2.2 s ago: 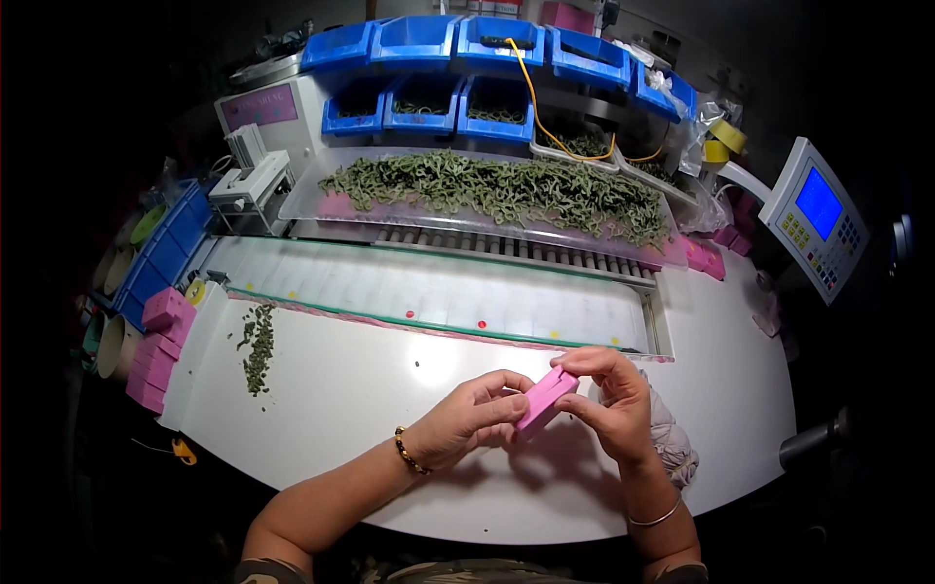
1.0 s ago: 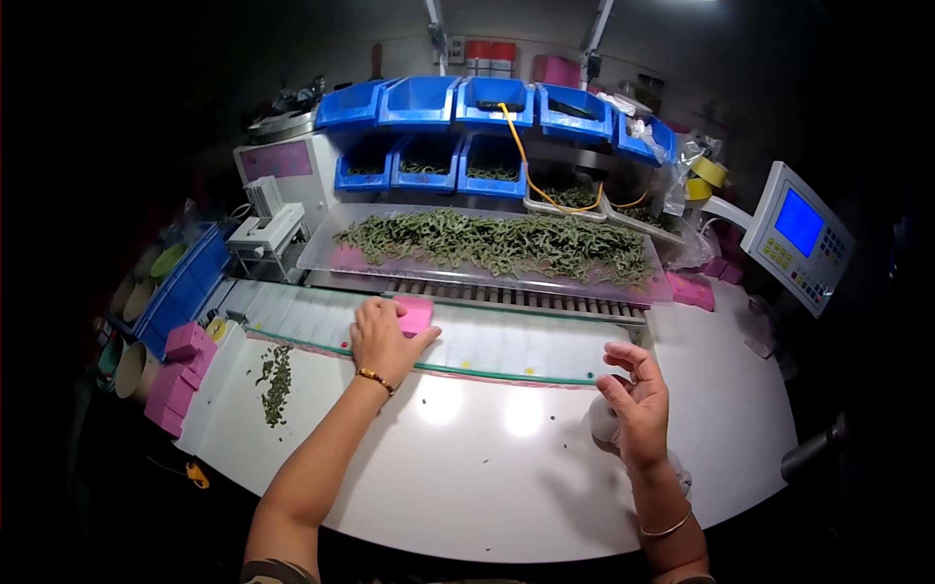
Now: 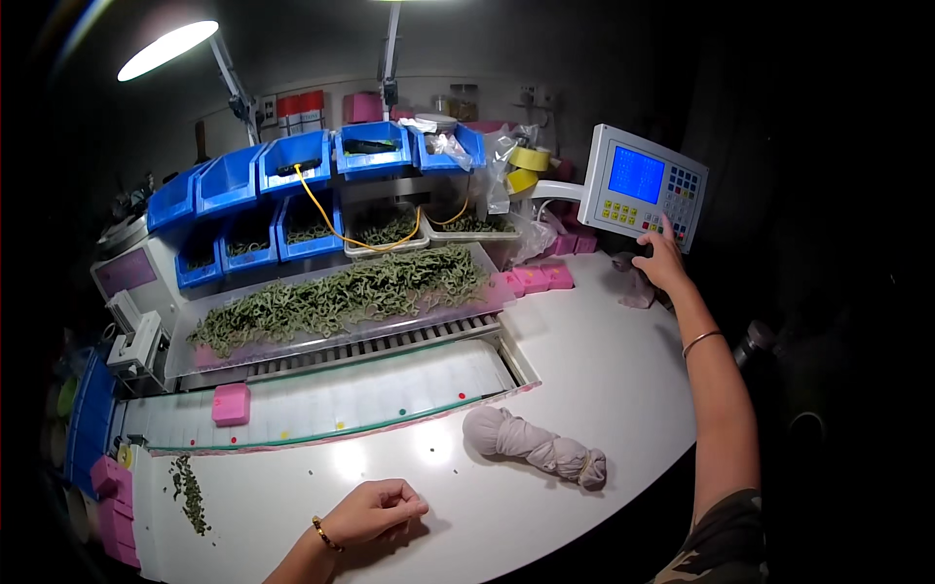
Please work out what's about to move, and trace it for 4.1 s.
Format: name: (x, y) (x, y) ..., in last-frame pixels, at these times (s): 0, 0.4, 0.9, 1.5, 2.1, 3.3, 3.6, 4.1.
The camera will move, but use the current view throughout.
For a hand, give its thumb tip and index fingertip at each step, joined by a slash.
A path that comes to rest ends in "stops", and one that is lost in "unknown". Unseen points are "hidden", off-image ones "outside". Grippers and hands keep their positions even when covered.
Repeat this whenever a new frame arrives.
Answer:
pink mold block: (231, 404) (231, 404) (231, 404) (170, 408) (286, 489) (303, 489) (231, 414) (254, 393)
left hand: (424, 505)/(415, 515) (420, 504)/(417, 512) (412, 499)/(409, 503) (191, 420)/(164, 405) (309, 516)/(277, 482) (318, 512)/(289, 482) (247, 430)/(220, 414) (270, 409)/(240, 393)
right hand: (637, 262)/(643, 244) (637, 254)/(643, 240) (636, 254)/(641, 244) (655, 238)/(656, 233) (643, 256)/(645, 238) (645, 267)/(644, 262) (615, 347)/(613, 339) (603, 340)/(602, 328)

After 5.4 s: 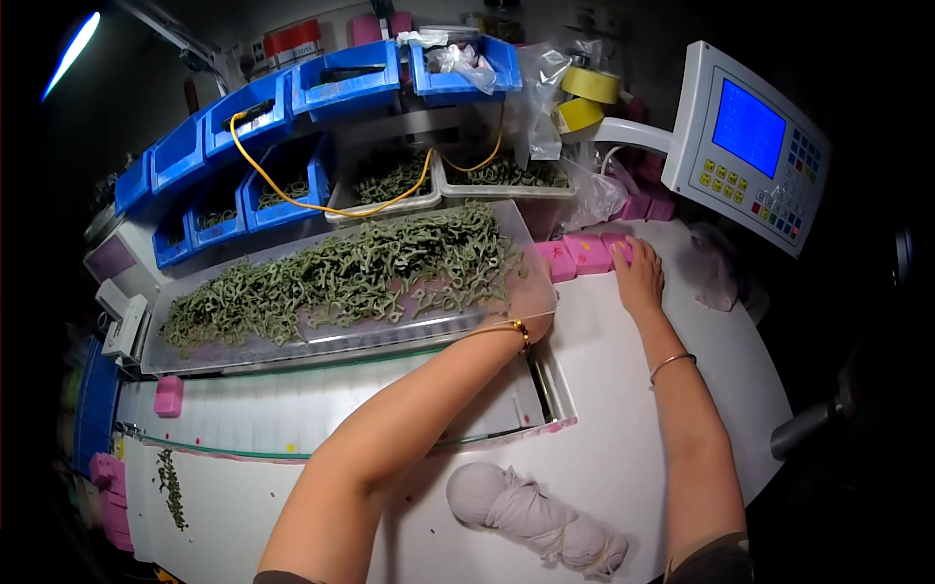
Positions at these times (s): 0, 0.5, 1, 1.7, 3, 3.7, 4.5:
pink mold with red marking: (555, 261) (584, 293) (578, 402) (277, 484) (254, 488) stops
pink mold with yellow and red markings: (587, 254) (614, 279) (612, 396) (309, 497) (296, 491) stops
pink two-part mold: (618, 250) (642, 269) (642, 402) (338, 521) outside outside outside
left hand: (556, 291)/(539, 262) (584, 316)/(578, 288) (559, 427)/(569, 393) (274, 488)/(277, 449) (370, 583)/(362, 550) (326, 522)/(346, 512) (329, 548)/(342, 529)
right hand: (613, 251)/(629, 237) (636, 256)/(643, 257) (657, 339)/(664, 347) (384, 489)/(395, 437) (393, 576)/(374, 565) outside (355, 565)/(330, 543)

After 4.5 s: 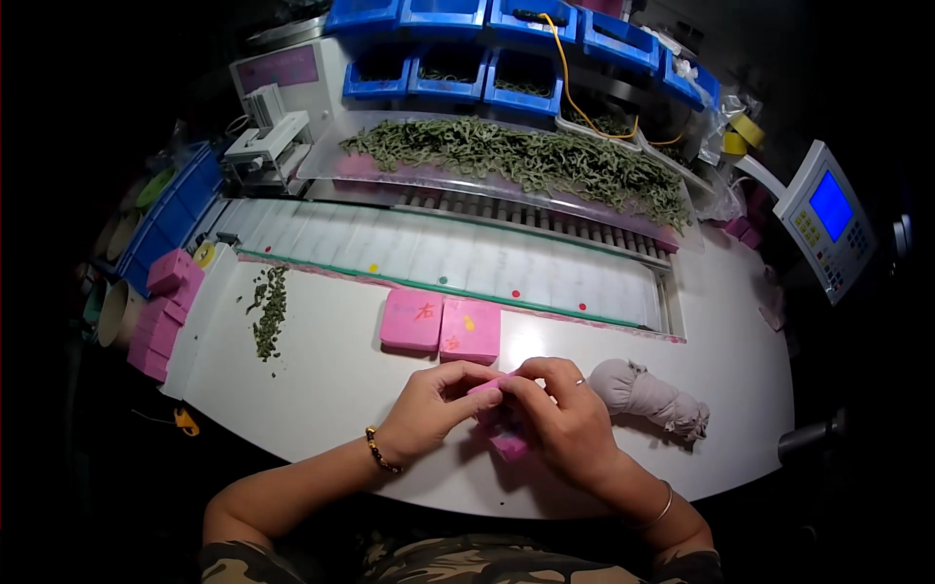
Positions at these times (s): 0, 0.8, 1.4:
left hand: (494, 390)/(500, 377) (495, 375)/(509, 364) (491, 367)/(506, 361)
right hand: (522, 409)/(512, 379) (520, 410)/(517, 394) (524, 427)/(518, 411)

